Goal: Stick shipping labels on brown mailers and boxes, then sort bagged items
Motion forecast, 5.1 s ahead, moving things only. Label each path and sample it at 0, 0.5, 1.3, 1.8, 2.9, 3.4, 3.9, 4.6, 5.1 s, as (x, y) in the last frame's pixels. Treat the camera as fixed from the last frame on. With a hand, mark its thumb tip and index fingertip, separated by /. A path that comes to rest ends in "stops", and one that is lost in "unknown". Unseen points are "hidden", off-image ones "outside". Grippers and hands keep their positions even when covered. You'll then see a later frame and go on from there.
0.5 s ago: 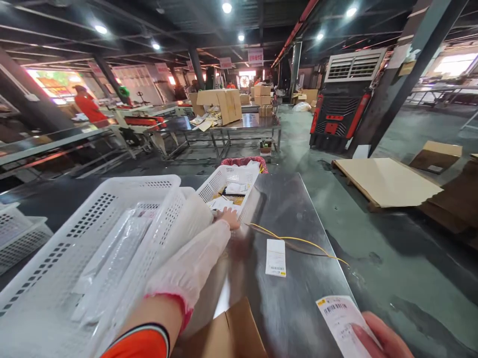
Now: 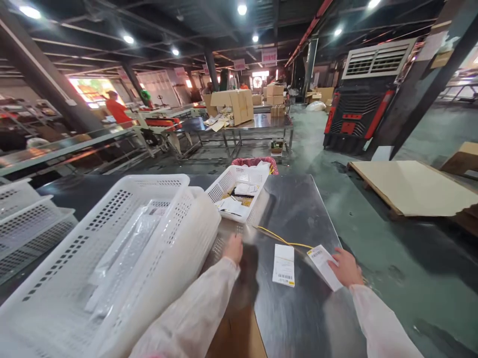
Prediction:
small white basket of paper slips: (238, 193) (239, 192) (277, 255) (264, 284) (219, 336) stops
strip of shipping labels: (326, 266) (354, 274) (349, 283) (264, 265) hidden hidden hidden hidden hidden
left hand: (242, 240)/(240, 238) (259, 218)/(254, 213) (244, 315)/(250, 310) outside/(229, 352) unknown
right hand: (331, 260)/(328, 261) (358, 269)/(356, 274) (360, 275)/(350, 271) (261, 250)/(267, 254) unknown

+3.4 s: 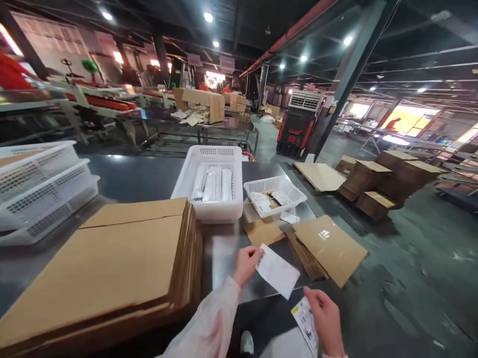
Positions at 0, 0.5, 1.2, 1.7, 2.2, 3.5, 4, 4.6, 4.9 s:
strip of shipping labels: (306, 326) (270, 357) outside outside outside (2, 339) outside outside outside
flat brown box: (108, 261) (108, 261) (108, 261) (108, 261) (108, 261) (108, 261) (210, 248) (173, 311) (173, 311)
white shipping label: hidden hidden outside outside outside (92, 260) (204, 255) (201, 295) (201, 295)
left hand: (259, 247)/(260, 254) (280, 219)/(277, 224) outside outside outside outside/(17, 311) (31, 333)/(31, 328) (13, 326)/(8, 317) outside

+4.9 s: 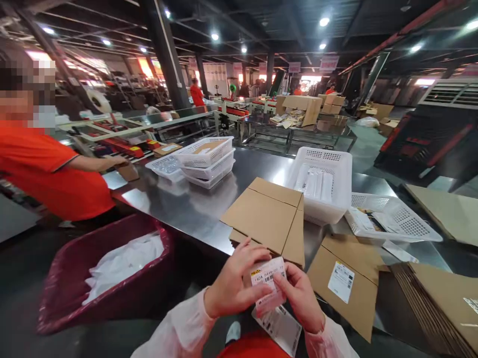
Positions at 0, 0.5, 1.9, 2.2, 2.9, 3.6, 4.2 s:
strip of shipping labels: (267, 286) (262, 273) (235, 233) (239, 259) (258, 283) (255, 281) (244, 267)
flat brown box: (265, 217) (265, 217) (294, 215) (356, 276) (331, 260) stops
white shipping label: (267, 281) (263, 268) (298, 223) (359, 284) (333, 276) (333, 276) hidden
white shipping label: hidden hidden hidden hidden (265, 270) (262, 254) (268, 227)
left hand: (263, 279)/(267, 256) (259, 254)/(257, 265) (239, 214)/(244, 229) (242, 240)/(248, 241) (269, 255)/(268, 260) (261, 251)/(261, 257) (231, 274)/(234, 292)
right hand: (275, 273)/(273, 275) (267, 260)/(264, 260) (327, 247)/(331, 238) (390, 302)/(405, 302) (271, 257)/(268, 254) (267, 230)/(268, 232) (260, 223)/(263, 210)

